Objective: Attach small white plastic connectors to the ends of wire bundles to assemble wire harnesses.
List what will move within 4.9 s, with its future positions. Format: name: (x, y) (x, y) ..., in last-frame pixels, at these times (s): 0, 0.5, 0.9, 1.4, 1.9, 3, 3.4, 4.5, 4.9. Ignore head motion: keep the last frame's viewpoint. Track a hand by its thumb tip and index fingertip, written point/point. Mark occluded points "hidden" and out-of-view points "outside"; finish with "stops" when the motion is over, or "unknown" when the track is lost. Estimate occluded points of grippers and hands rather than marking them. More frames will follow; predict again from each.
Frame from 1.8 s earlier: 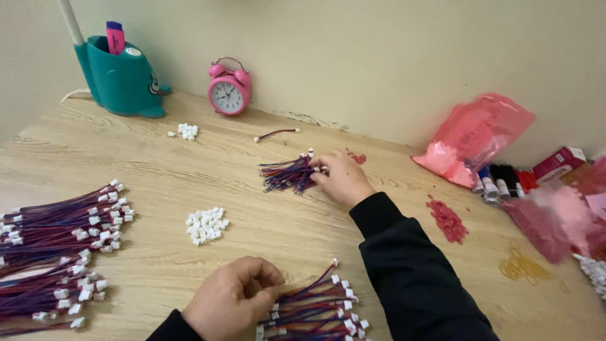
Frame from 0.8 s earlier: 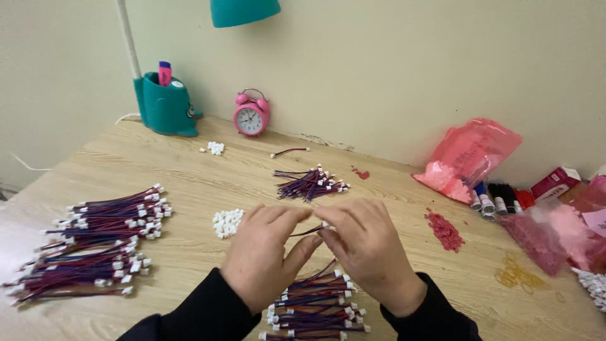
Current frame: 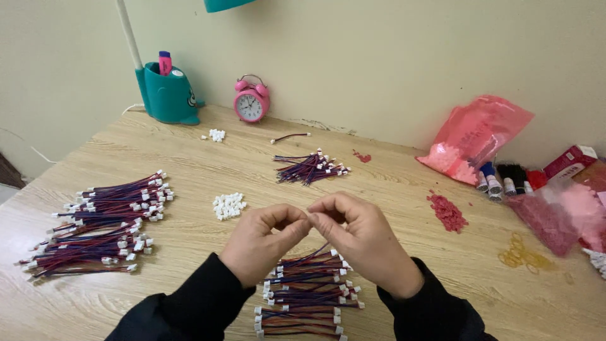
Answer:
red and blue wire bundle: (311, 220) (312, 211) (282, 219) (284, 209) (280, 210) stops
left hand: (309, 222)/(309, 232) (281, 223)/(285, 222) (277, 222)/(282, 221) (276, 213)/(278, 212) (272, 209)/(275, 211) (267, 208)/(273, 211) (266, 206)/(271, 213) (265, 205)/(272, 209) (269, 208)/(273, 208)
right hand: (313, 217)/(309, 214) (341, 196)/(338, 184) (284, 215)/(284, 221) (288, 206)/(286, 215) (284, 208)/(282, 216) (277, 207)/(282, 218) (279, 208)/(287, 222) (272, 208)/(272, 208) (283, 208)/(281, 220)

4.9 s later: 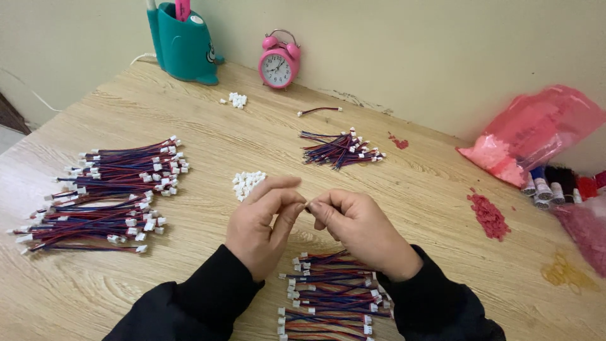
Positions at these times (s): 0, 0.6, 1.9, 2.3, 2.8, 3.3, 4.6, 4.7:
red and blue wire bundle: (311, 207) (310, 206) (331, 208) (341, 209) (332, 211) (340, 213) (331, 213) (331, 214)
small white plastic connector: hidden hidden (275, 170) (303, 196) (306, 202) (310, 204) stops
left hand: (300, 201)/(305, 201) (302, 203)/(303, 201) (277, 174)/(282, 170) (296, 194)/(306, 192) (300, 196)/(311, 196) (306, 205)/(312, 197) stops
right hand: (315, 201)/(310, 213) (312, 205)/(308, 207) (324, 205)/(321, 210) (337, 204)/(336, 215) (327, 206)/(327, 213) (329, 208)/(334, 216) (327, 210)/(326, 214) (326, 210)/(326, 214)

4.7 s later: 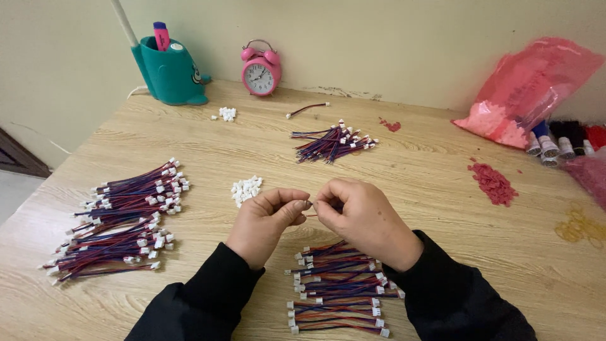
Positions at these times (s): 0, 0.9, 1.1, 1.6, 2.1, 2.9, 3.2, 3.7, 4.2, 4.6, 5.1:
left hand: (303, 204)/(305, 195) (305, 202)/(308, 194) (304, 201)/(307, 194) (301, 198)/(306, 191) (299, 198)/(305, 192) (305, 202)/(308, 200) (303, 201)/(306, 199) (305, 201)/(306, 201) (304, 201)/(306, 199) (296, 196)/(300, 192) (290, 193)/(300, 192)

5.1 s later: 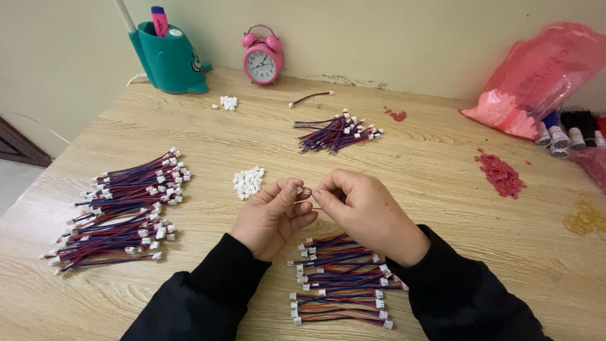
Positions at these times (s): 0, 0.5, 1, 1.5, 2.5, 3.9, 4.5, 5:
red and blue wire bundle: (324, 199) (324, 198) (326, 198) (329, 200) (320, 197) (322, 198) (342, 206) (341, 236)
small white plastic connector: (299, 190) (304, 191) (307, 193) (311, 197) (302, 190) (306, 193) (307, 203) (310, 239)
left hand: (292, 184)/(302, 183) (295, 189)/(304, 183) (299, 192)/(305, 186) (305, 195)/(311, 189) (296, 186)/(304, 182) (301, 191)/(307, 187) (300, 201)/(305, 198) (313, 228)/(316, 231)
right hand: (317, 193)/(317, 198) (318, 192)/(321, 199) (318, 192)/(319, 199) (317, 194)/(321, 203) (308, 200)/(307, 202) (312, 193)/(319, 202) (373, 136)/(371, 133) (342, 134)/(342, 133)

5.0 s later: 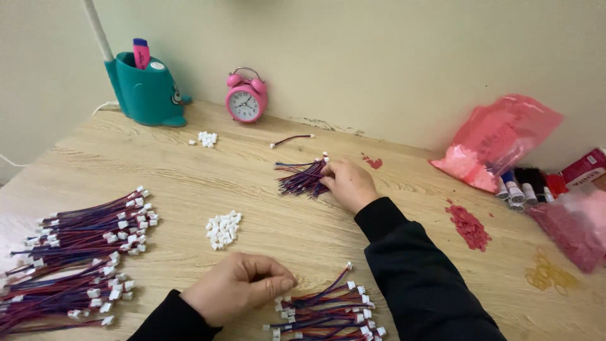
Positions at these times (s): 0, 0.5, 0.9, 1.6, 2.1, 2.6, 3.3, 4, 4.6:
red and blue wire bundle: (308, 178) (309, 201) (337, 288) (351, 247) (298, 258) (293, 240) (291, 244) (298, 248) (298, 254)
small white plastic connector: hidden hidden hidden hidden hidden hidden hidden (240, 257) (253, 248)
left hand: (291, 284)/(294, 287) (285, 240)/(287, 219) (331, 286)/(335, 287) (311, 260)/(316, 258) (290, 260)/(294, 259) (285, 244)/(284, 237) (282, 244)/(282, 242) (213, 248)/(217, 238) (253, 249)/(252, 244)
right hand: (322, 179)/(321, 178) (336, 205)/(337, 201) (343, 299)/(338, 295) (391, 236)/(387, 228) (297, 263)/(295, 250) (300, 240)/(300, 250) (294, 243)/(285, 237) (296, 246)/(293, 249) (294, 253)/(293, 257)

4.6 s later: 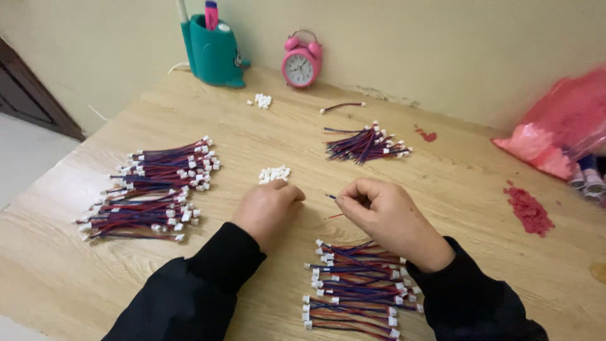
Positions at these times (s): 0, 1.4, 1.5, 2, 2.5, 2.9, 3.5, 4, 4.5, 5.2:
red and blue wire bundle: (345, 204) (351, 200) (351, 200) (351, 200) (346, 202) (344, 194) (345, 195) (345, 196) (347, 202) (360, 237)
small white plastic connector: (300, 200) (332, 194) (332, 194) (335, 196) (333, 199) (328, 191) (328, 195) (329, 197) (331, 200) (327, 233)
left hand: (299, 201)/(299, 197) (325, 190)/(331, 187) (325, 189)/(331, 186) (327, 193)/(332, 188) (329, 196)/(334, 192) (321, 188)/(327, 185) (323, 191)/(328, 188) (324, 193)/(329, 189) (327, 198)/(331, 194) (335, 215)/(337, 217)
right hand: (341, 202)/(339, 206) (348, 200)/(349, 207) (347, 198)/(348, 206) (348, 199)/(351, 208) (342, 197)/(346, 207) (337, 197)/(332, 194) (345, 195)/(351, 201) (348, 197)/(355, 205) (341, 201)/(345, 205) (388, 130)/(383, 129)

